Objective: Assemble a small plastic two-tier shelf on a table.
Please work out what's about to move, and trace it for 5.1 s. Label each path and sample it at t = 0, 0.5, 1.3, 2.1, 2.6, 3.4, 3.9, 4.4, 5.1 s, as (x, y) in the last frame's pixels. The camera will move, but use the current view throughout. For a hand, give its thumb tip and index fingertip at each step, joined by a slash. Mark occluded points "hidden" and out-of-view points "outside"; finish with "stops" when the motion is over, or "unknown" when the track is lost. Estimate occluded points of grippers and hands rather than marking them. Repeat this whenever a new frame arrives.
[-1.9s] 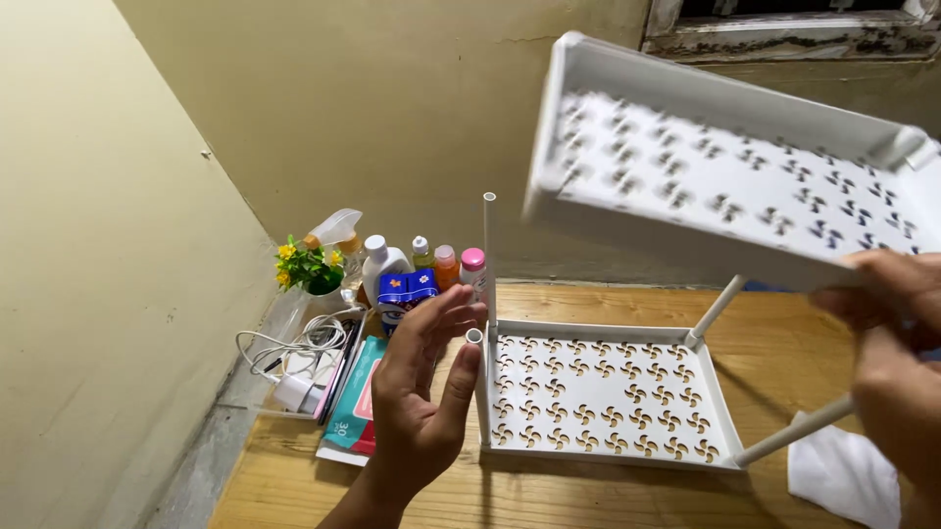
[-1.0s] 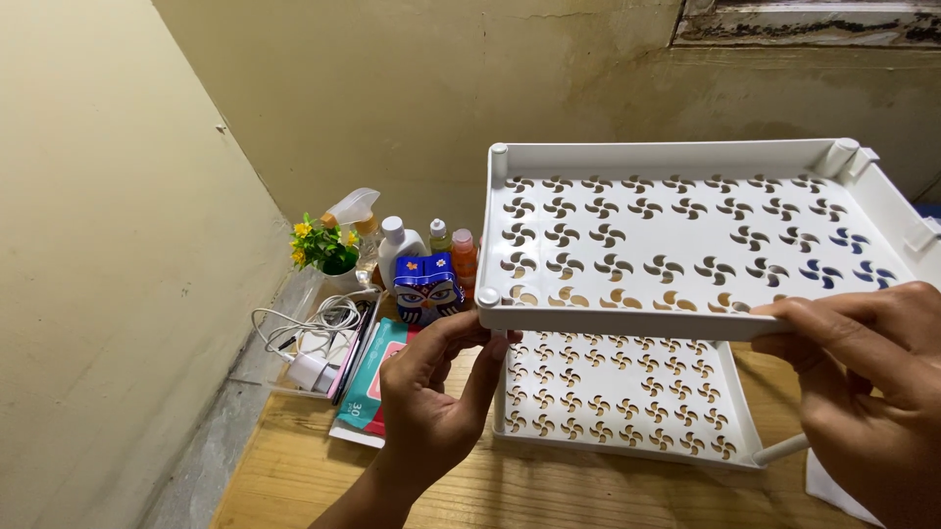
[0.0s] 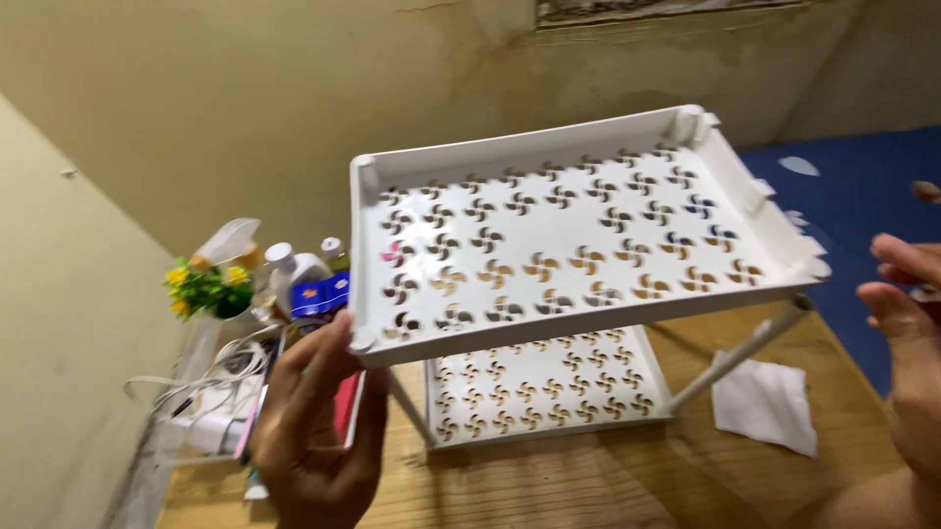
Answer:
left hand: (375, 378)/(338, 320) (370, 373)/(330, 311) (375, 372)/(338, 319) (316, 207)/(329, 186) (359, 179)/(380, 196) (356, 185)/(375, 199) (355, 184)/(379, 188) stops
right hand: (874, 297)/(873, 264) (804, 315)/(811, 245) (800, 325)/(814, 274) (782, 299)/(793, 269) unknown

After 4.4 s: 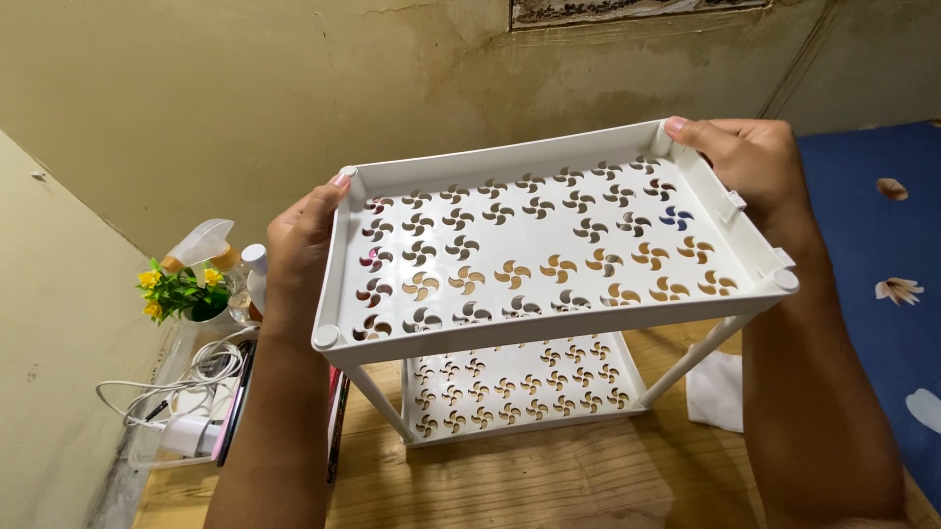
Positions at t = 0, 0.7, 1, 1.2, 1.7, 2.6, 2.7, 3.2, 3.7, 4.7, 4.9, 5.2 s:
left hand: (336, 181)/(361, 187) (334, 182)/(360, 188) (334, 181)/(360, 192) (334, 182)/(362, 194) (335, 183)/(364, 192) (332, 321)/(347, 291) (329, 323)/(347, 301) (333, 325)/(356, 320) (335, 328)/(356, 316) (319, 333)/(355, 325) (317, 337)/(355, 325) (323, 335)/(356, 317)
right hand: (675, 124)/(666, 144) (677, 118)/(668, 143) (679, 115)/(657, 146) (675, 120)/(643, 133) (677, 121)/(661, 148) (793, 274)/(776, 266) (798, 288)/(779, 274) (789, 170)/(755, 174) (677, 132)/(666, 151) (690, 134)/(679, 147) (690, 137)/(675, 151) (697, 129)/(667, 156)

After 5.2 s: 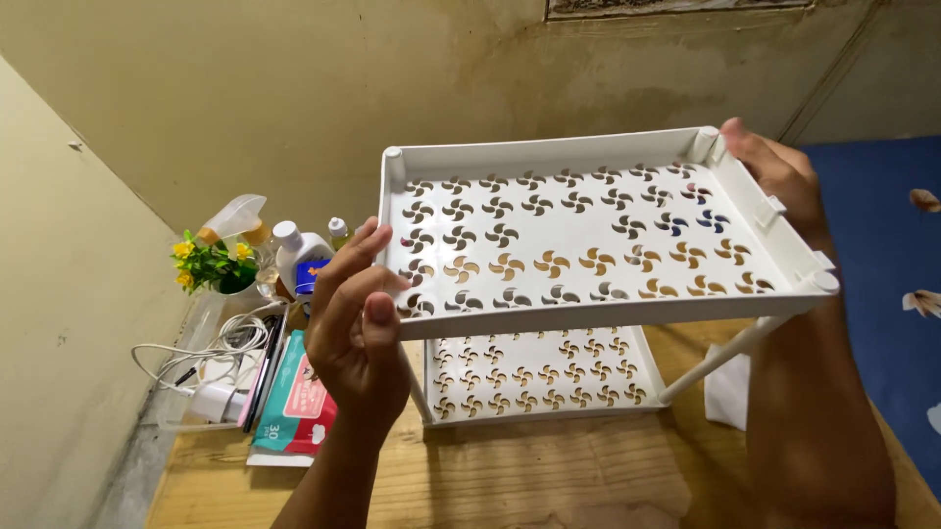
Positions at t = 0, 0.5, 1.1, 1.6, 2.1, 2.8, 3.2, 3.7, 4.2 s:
white perforated plastic tray: (570, 232) (580, 227) (584, 214) (574, 249) (566, 248) (570, 245) (598, 245) (618, 235) (681, 181)
white shelf base with four poles: (538, 372) (538, 372) (538, 372) (538, 372) (538, 372) (538, 372) (538, 372) (546, 379) (603, 317)
left hand: (375, 296)/(401, 285) (400, 305)/(394, 291) (389, 324)/(396, 304) (348, 166)/(361, 156) (391, 166)/(398, 162) (359, 197)/(378, 176) (348, 386)/(380, 328) (438, 437)/(441, 383) (460, 380)/(449, 335)
right hand: (737, 129)/(704, 155) (816, 317)/(767, 294) (812, 340)/(762, 295) (808, 345)/(766, 299) (823, 353)/(773, 306) (763, 339)/(764, 298) (729, 349)/(739, 292) (733, 335)/(756, 283) (770, 275)/(786, 255)

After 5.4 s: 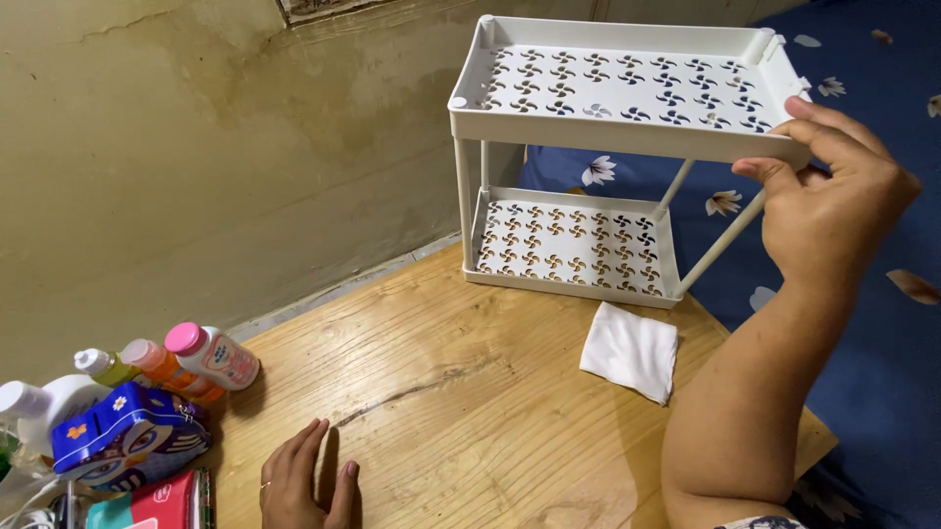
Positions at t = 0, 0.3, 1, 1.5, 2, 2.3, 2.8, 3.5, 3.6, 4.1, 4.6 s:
white perforated plastic tray: (625, 88) (627, 87) (601, 102) (618, 95) (650, 95) stops
teal and red wet wipes pack: (147, 510) (147, 510) (147, 510) (147, 510) (147, 510) (147, 510) (147, 510) outside outside (339, 476) (382, 462)
left hand: (352, 466)/(323, 425) (351, 466)/(323, 426) (354, 466)/(328, 427) (353, 465)/(334, 428) (350, 467)/(331, 431) (350, 472)/(332, 440) (315, 511)/(285, 473) outside outside/(205, 520) (386, 506)/(361, 467) (370, 499)/(324, 456)
right hand: (750, 154)/(784, 126) (745, 161)/(784, 128) (537, 279)/(542, 259) (533, 286)/(544, 277) (533, 286)/(546, 273) (498, 334)/(497, 309) (466, 403)/(458, 358) (465, 409)/(453, 363) (462, 409)/(450, 364) (463, 402)/(450, 361) (458, 416)/(459, 389)

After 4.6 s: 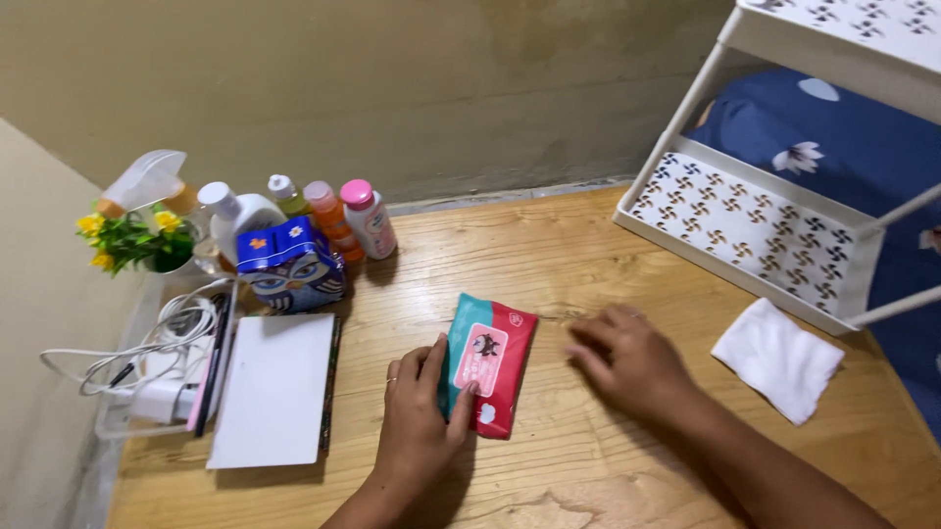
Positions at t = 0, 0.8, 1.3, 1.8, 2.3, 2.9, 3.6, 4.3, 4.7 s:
teal and red wet wipes pack: (485, 363) (567, 339) (927, 65) outside (839, 2) (828, 12) stops
plain white notepad: (273, 389) (273, 389) (273, 389) (273, 389) (273, 389) (273, 389) (273, 389) (260, 449) (391, 416)
left hand: (471, 389)/(440, 337) (497, 404)/(489, 361) (489, 401)/(484, 358) (489, 402)/(486, 357) (490, 405)/(487, 359) (482, 407)/(479, 363) (298, 373)/(295, 343) (358, 416)/(320, 368) (447, 412)/(427, 360)
right hand: (570, 349)/(576, 326) (587, 325)/(579, 284) outside outside (837, 29)/(858, 2) outside (609, 321)/(608, 308) (607, 320)/(605, 302) (610, 317)/(606, 299)

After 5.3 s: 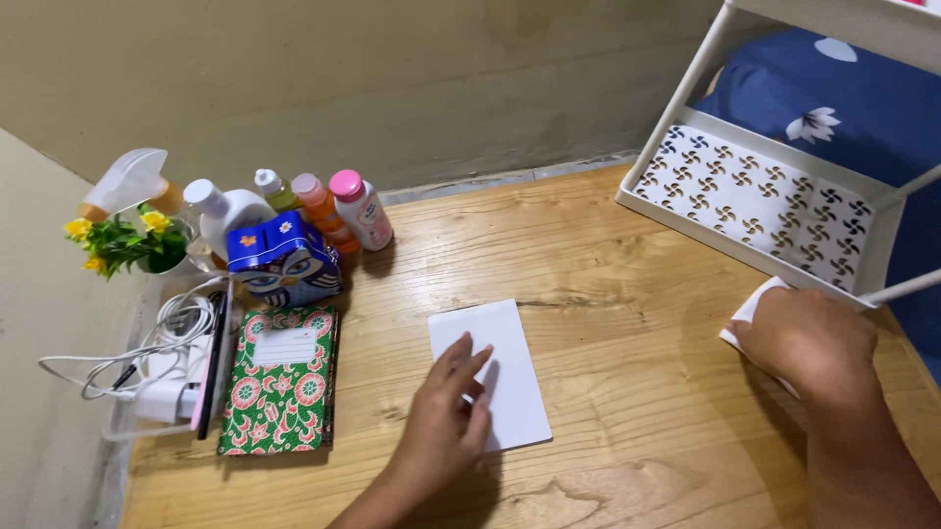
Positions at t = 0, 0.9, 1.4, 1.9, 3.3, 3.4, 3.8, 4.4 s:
plain white notepad: (491, 375) (529, 381) stops
white cleaning cloth: (765, 323) (589, 344) (579, 347) (556, 324) (503, 381) (499, 384) (521, 361) (528, 367)
left hand: (486, 397)/(488, 349) (502, 415)/(483, 349) (503, 418)/(484, 351) (503, 454)/(477, 344) (510, 460)/(444, 328) (509, 459)/(443, 328) (509, 458)/(445, 330) (508, 450)/(450, 327)
right hand: (732, 320)/(766, 321) (554, 387)/(541, 359) (553, 379)/(548, 328) (544, 366)/(518, 329) (507, 407)/(479, 363) (505, 419)/(473, 377) (525, 382)/(502, 340) (539, 397)/(512, 350)

